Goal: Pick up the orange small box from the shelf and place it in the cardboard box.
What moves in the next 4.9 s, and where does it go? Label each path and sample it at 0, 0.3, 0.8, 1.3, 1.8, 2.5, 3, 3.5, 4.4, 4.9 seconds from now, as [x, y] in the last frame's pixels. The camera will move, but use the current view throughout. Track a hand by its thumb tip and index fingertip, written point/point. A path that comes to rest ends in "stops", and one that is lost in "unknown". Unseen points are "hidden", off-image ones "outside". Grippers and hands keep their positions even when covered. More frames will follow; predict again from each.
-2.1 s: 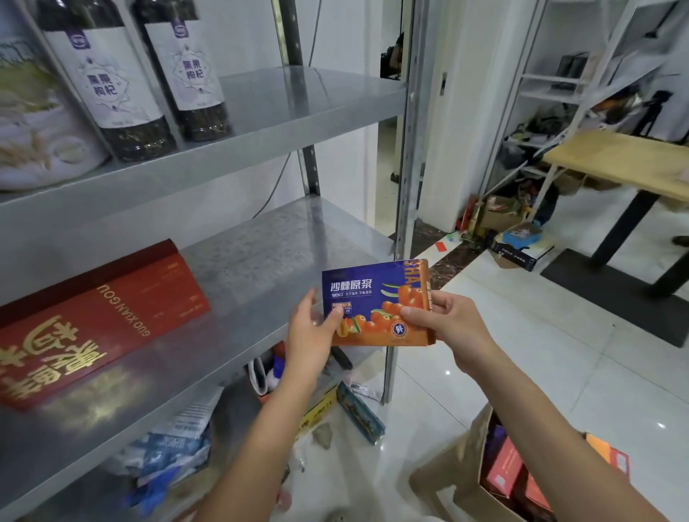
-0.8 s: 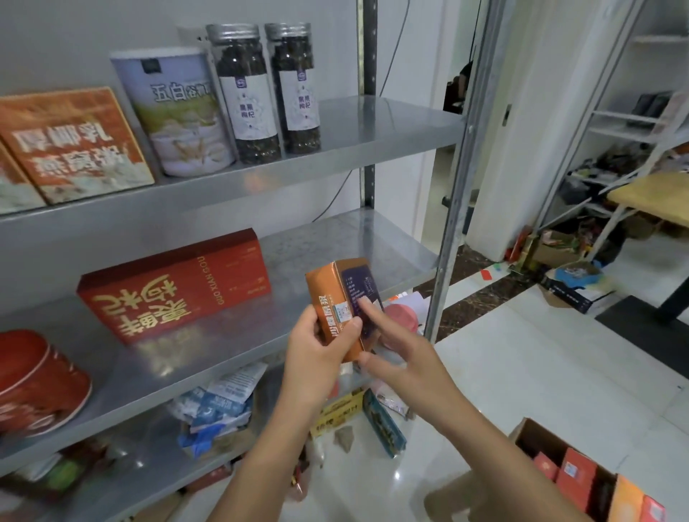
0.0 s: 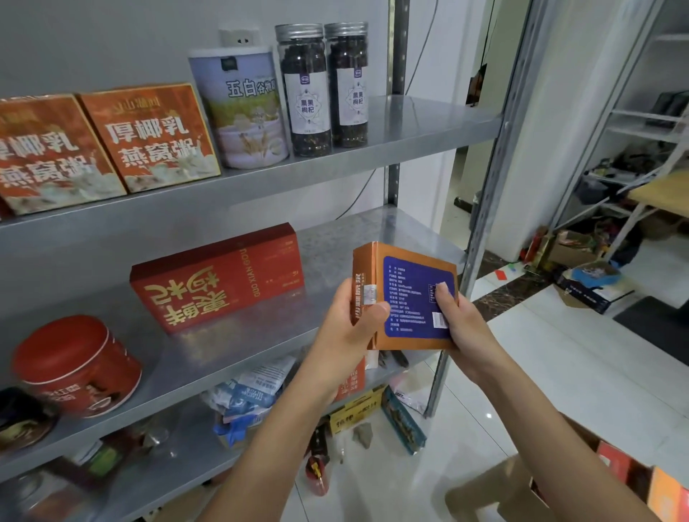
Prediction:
small orange and blue box: [405, 297] [419, 302] [468, 294] [495, 290] [599, 315] [628, 332] [616, 349] [654, 366] [610, 449] [596, 452]
left hand: [392, 298]/[388, 279] [387, 289]/[388, 284] [447, 308]/[432, 268] [530, 325]/[501, 286] [561, 306]/[548, 296] [596, 311]/[584, 289] [602, 358]/[592, 339] [668, 367]/[660, 363] [591, 435]/[607, 403] [530, 435]/[513, 409]
right hand: [433, 284]/[413, 288] [445, 294]/[435, 286] [482, 290]/[504, 280] [548, 302]/[517, 291] [629, 328]/[609, 311] [650, 320]/[650, 318] [625, 374]/[686, 300] [653, 378]/outside [608, 461]/[637, 468] [579, 463]/[612, 481]

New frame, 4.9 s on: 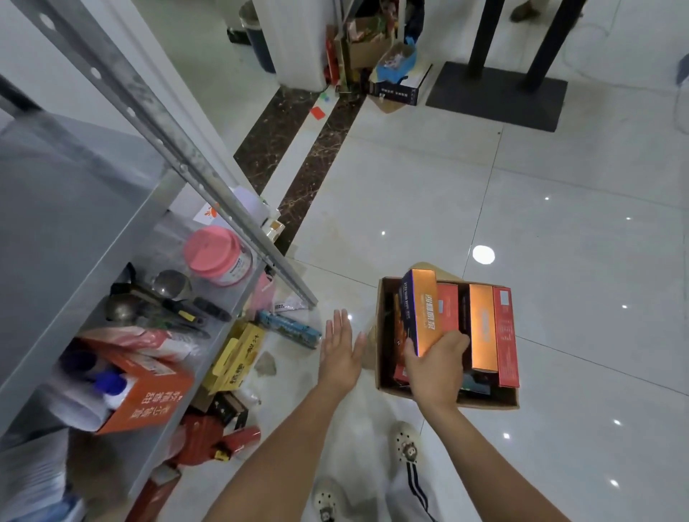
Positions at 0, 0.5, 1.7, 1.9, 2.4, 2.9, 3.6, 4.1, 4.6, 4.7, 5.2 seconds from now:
small orange and blue box: [421, 311] [434, 307] [453, 336] [448, 334] [431, 319] [405, 331] stops
open cardboard box of packages: [449, 343] [449, 343] [449, 343] [449, 343] [449, 343] [449, 343] [441, 343] [421, 365] [303, 494] [280, 514] outside
slim red box: [401, 350] [401, 350] [399, 330] [395, 329] [396, 328] [380, 339] stops
left hand: [362, 332]/[341, 309] [398, 346]/[377, 312] [410, 360]/[400, 327] [405, 356]/[395, 325] [397, 355]/[397, 321] [404, 390]/[369, 337] [408, 392]/[376, 339] [380, 446]/[349, 372] outside outside outside
right hand: [409, 338]/[440, 334] [416, 333]/[445, 332] [425, 365]/[462, 362] [423, 361]/[457, 361] [406, 353]/[433, 321] [485, 407]/[537, 373] [482, 400]/[504, 352] [460, 442]/[476, 387] outside outside outside

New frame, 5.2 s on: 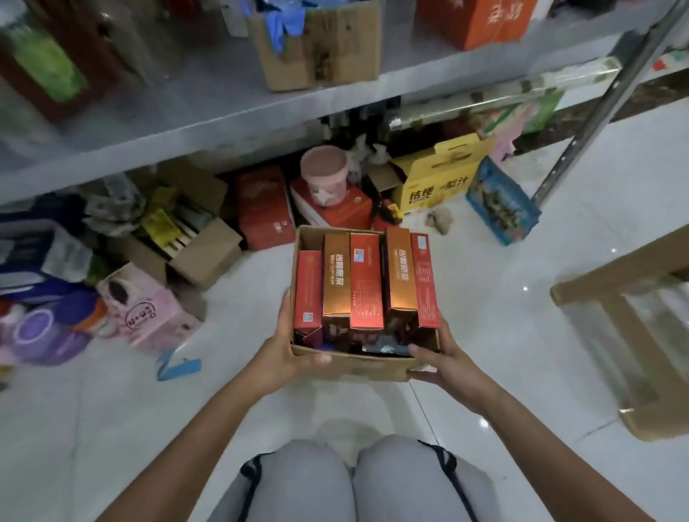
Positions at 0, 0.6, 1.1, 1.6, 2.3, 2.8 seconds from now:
open cardboard box of packages: [365, 305] [323, 337] [317, 333] [305, 314] [288, 276] [286, 257]
left hand: [336, 356]/[301, 282] [306, 385]/[278, 342] [302, 365]/[263, 325] [284, 348]/[243, 314] [275, 302]/[240, 274] [272, 279]/[239, 253]
right hand: [407, 347]/[424, 298] [351, 373]/[365, 315] [343, 368]/[364, 305] [327, 336]/[336, 283] [309, 294]/[325, 244] [311, 268]/[326, 225]

